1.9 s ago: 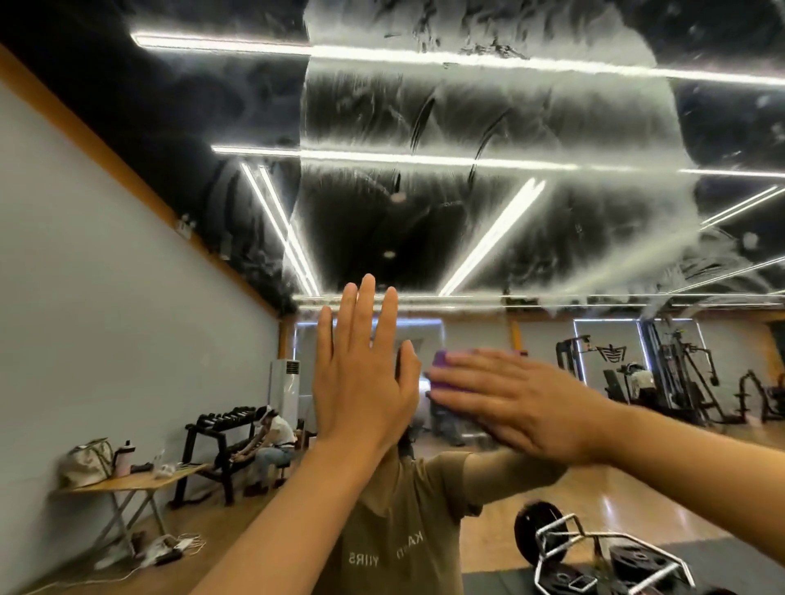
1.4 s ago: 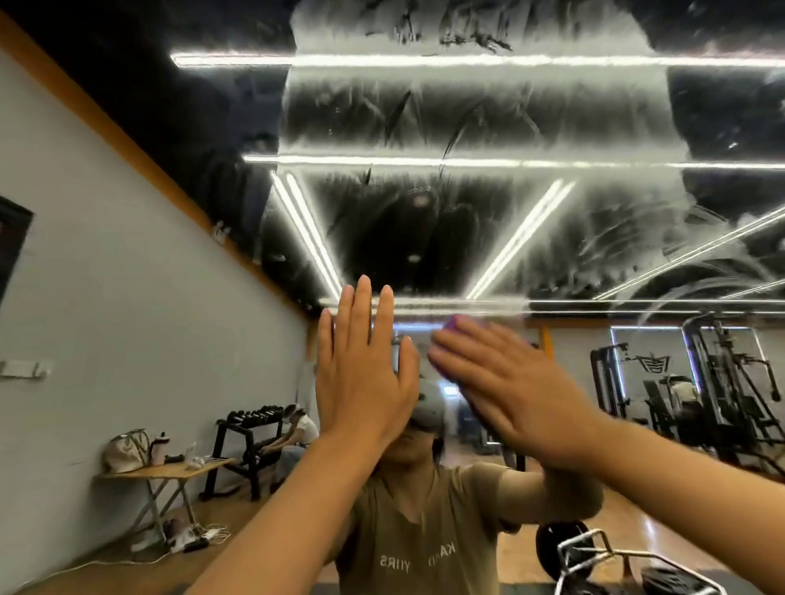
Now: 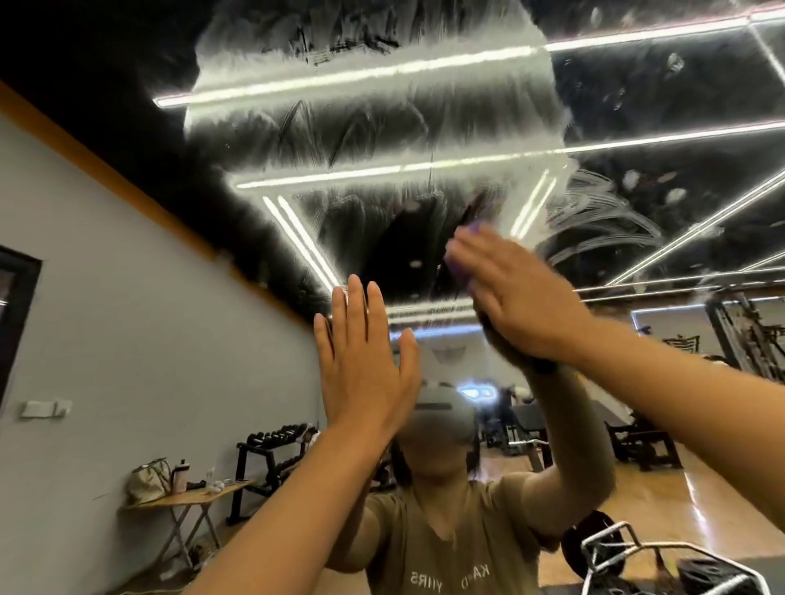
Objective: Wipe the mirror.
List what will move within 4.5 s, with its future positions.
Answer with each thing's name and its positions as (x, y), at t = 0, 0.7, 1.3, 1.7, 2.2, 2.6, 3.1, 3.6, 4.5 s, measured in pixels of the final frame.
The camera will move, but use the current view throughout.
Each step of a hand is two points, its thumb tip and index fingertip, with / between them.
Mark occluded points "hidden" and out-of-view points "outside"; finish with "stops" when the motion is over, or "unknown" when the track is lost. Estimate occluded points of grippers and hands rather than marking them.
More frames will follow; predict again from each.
purple sponge: (472, 253) (517, 203) (540, 287) (518, 306) (511, 241) (513, 298) (515, 301) (519, 234) (548, 352)
left hand: (406, 332)/(365, 273) (439, 322)/(407, 263) (481, 306)/(462, 253) (459, 288)/(456, 252) (455, 290)/(451, 245) (449, 297)/(448, 251) (452, 244)/(444, 206) stops
right hand: (469, 284)/(451, 248) (512, 216)/(501, 183) (534, 313)/(519, 270) (509, 334)/(503, 291) (498, 262)/(504, 226) (503, 329)/(503, 275) (509, 343)/(492, 282) (518, 275)/(508, 214) (569, 398)/(504, 326)

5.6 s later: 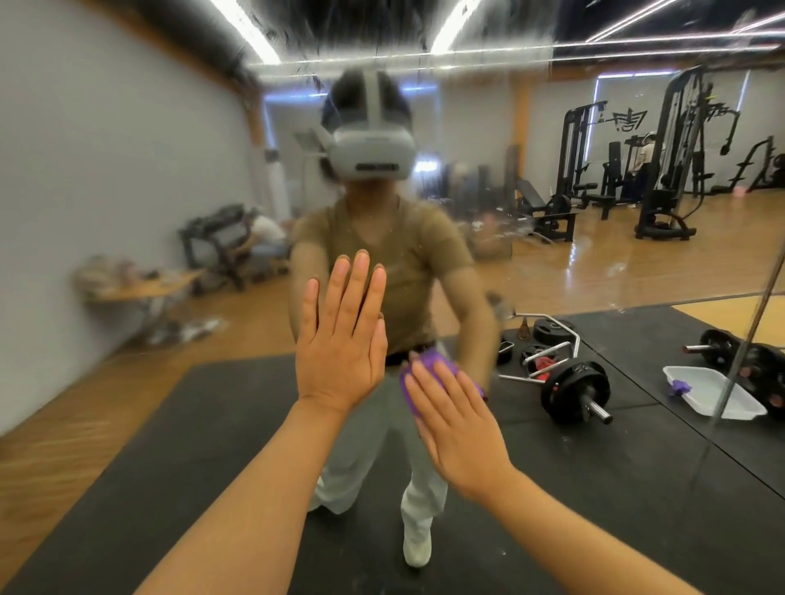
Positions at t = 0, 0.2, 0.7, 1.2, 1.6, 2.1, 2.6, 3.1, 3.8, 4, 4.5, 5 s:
purple sponge: (430, 380) (438, 391) (478, 342) (491, 167) (485, 342) (487, 169) (485, 223) (453, 352) (451, 343) (480, 284) (318, 217) (498, 239)
left hand: (374, 313)/(369, 265) (373, 313)/(370, 265) (373, 312)/(368, 264) (372, 312)/(369, 263) (372, 311)/(369, 262) (372, 313)/(370, 263) (374, 312)/(369, 263) (373, 312)/(369, 262) (373, 314)/(370, 264) (373, 313)/(370, 263) (263, 350)/(234, 292) (266, 347)/(237, 294)
right hand: (418, 407)/(408, 365) (428, 413)/(415, 375) (459, 366)/(472, 320) (466, 191)/(504, 134) (465, 369)/(480, 318) (469, 202)/(494, 140) (464, 250)/(478, 191) (462, 383)/(420, 362) (444, 377)/(427, 336) (464, 308)/(475, 255) (301, 252)/(293, 194) (477, 250)/(516, 202)

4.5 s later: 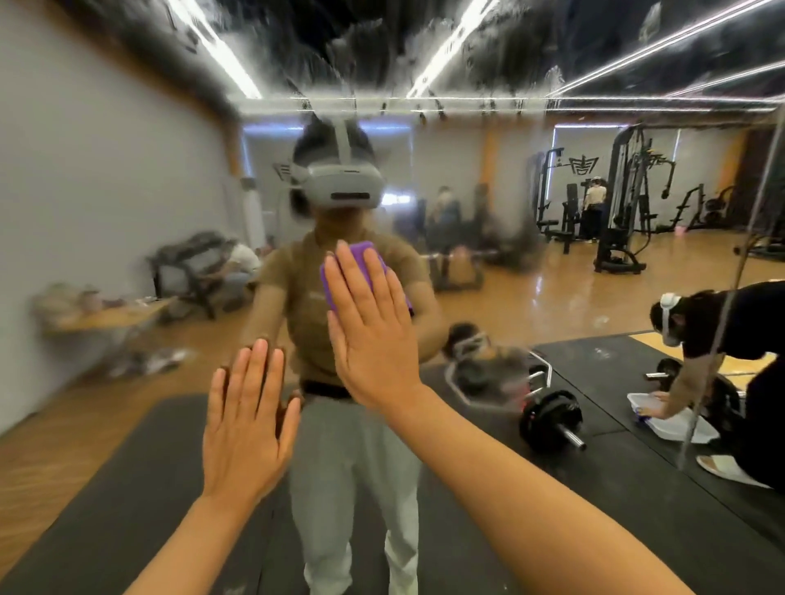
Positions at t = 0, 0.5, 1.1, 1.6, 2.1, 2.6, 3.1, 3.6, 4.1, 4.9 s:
purple sponge: (353, 277) (506, 296) (502, 314) (357, 407) (484, 377) (471, 371) (443, 410) (450, 504) (481, 400) (484, 448)
left hand: (292, 396)/(271, 342) (295, 393)/(272, 344) (294, 394)/(273, 343) (290, 394)/(271, 344) (306, 399)/(271, 346) (340, 445)/(317, 394) (337, 437)/(318, 397) (364, 461)/(357, 421) (369, 462)/(367, 421) (391, 489)/(378, 448)
right hand: (336, 307)/(333, 258) (487, 305)/(520, 265) (486, 330)/(508, 287) (349, 436)/(329, 402) (465, 384)/(497, 351) (459, 392)/(465, 353) (434, 432)/(420, 399) (448, 528)/(421, 507) (480, 415)/(468, 380) (480, 463)/(468, 433)

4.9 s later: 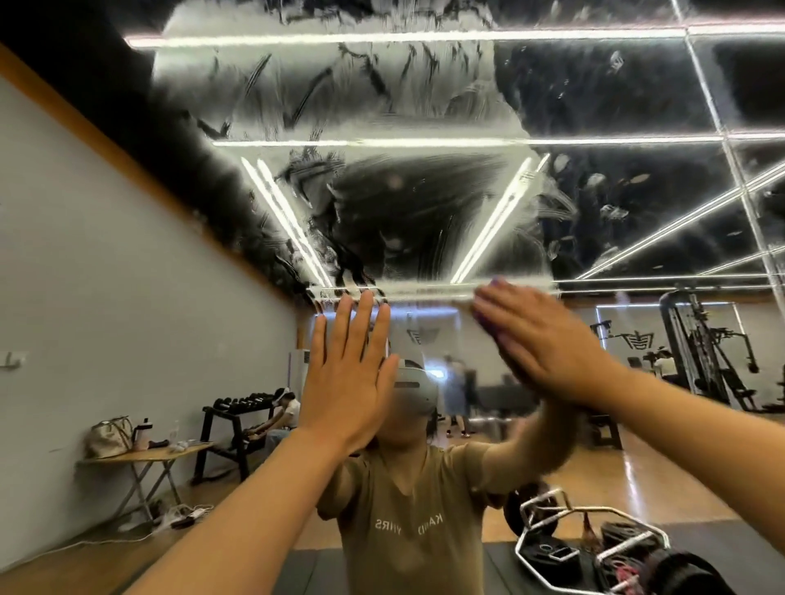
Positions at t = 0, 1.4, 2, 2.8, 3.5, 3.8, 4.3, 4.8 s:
purple sponge: (498, 307) (414, 336) (383, 340) (307, 495) (263, 398) (240, 466) (217, 280) (189, 363)
left hand: (392, 352)/(379, 301) (354, 402)/(339, 338) (310, 426)/(298, 365) (230, 472)/(219, 407) (204, 479)/(183, 411) (157, 488)/(155, 421) (121, 476)/(120, 415) (100, 479)/(107, 414)
right hand: (498, 330)/(477, 291) (412, 370)/(388, 330) (387, 362)/(356, 344) (326, 522)/(282, 516) (250, 448)/(228, 401) (257, 488)/(213, 483) (190, 309)/(193, 268) (189, 397)/(158, 381)

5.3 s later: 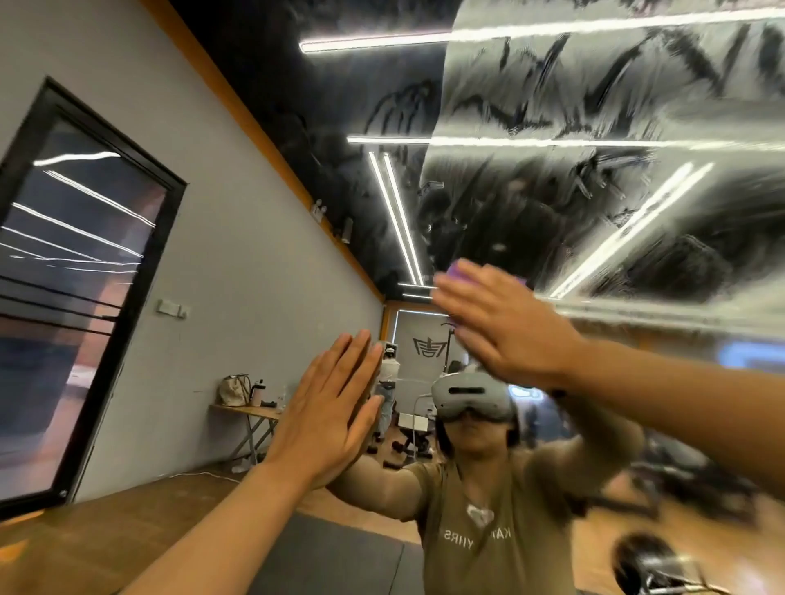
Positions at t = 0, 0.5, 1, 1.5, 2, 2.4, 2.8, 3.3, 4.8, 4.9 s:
purple sponge: (469, 287) (439, 299) (437, 193) (413, 450) (420, 359) (399, 550) (491, 328) outside outside outside
left hand: (379, 395)/(375, 337) (366, 390)/(366, 342) (363, 388)/(366, 339) (367, 392)/(366, 338) (347, 429)/(345, 374) (344, 505)/(337, 439) (345, 510)/(339, 446) (355, 533)/(347, 463) outside/(512, 513) outside/(515, 535)
right hand: (457, 326)/(435, 288) (435, 327)/(409, 305) (426, 211)/(415, 183) (432, 495)/(384, 470) (408, 396)/(395, 350) outside/(365, 564) (476, 355)/(472, 310) outside outside outside

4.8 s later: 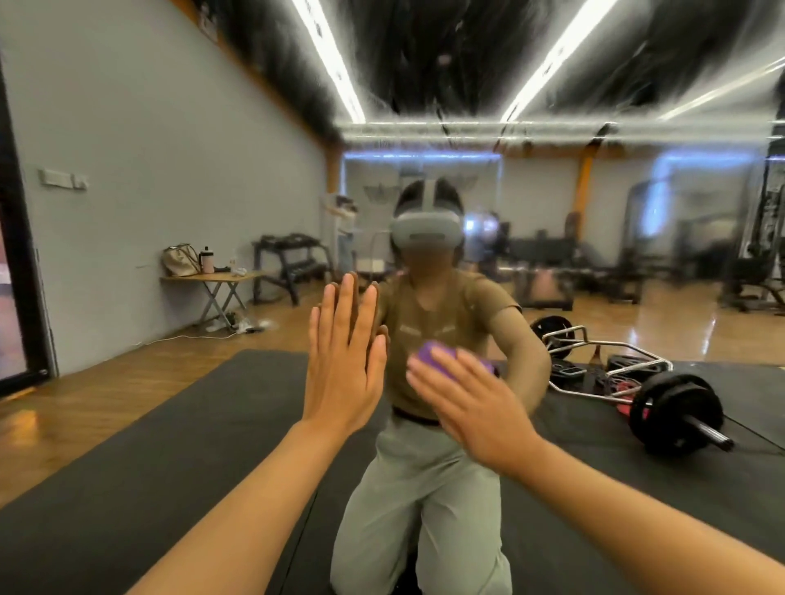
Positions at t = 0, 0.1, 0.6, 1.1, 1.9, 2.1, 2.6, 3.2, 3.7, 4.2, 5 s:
purple sponge: (438, 367) (451, 412) (516, 199) (478, 431) (474, 435) (502, 353) (533, 431) (568, 231) (513, 354) (470, 387) (580, 374)
left hand: (377, 332)/(365, 282) (382, 346)/(370, 297) (423, 321)/(415, 271) (434, 322)/(419, 273) (434, 321)/(418, 276) (433, 322)/(417, 277) (432, 322)/(416, 278) stops
right hand: (438, 400)/(413, 363) (455, 447)/(422, 413) (503, 228)/(503, 180) (478, 470)/(451, 430) (462, 470)/(453, 423) (488, 379)/(492, 331) (514, 455)/(520, 411) (548, 258)/(569, 208) (516, 381)/(490, 344) (470, 426)/(445, 385) (565, 400)/(573, 355)

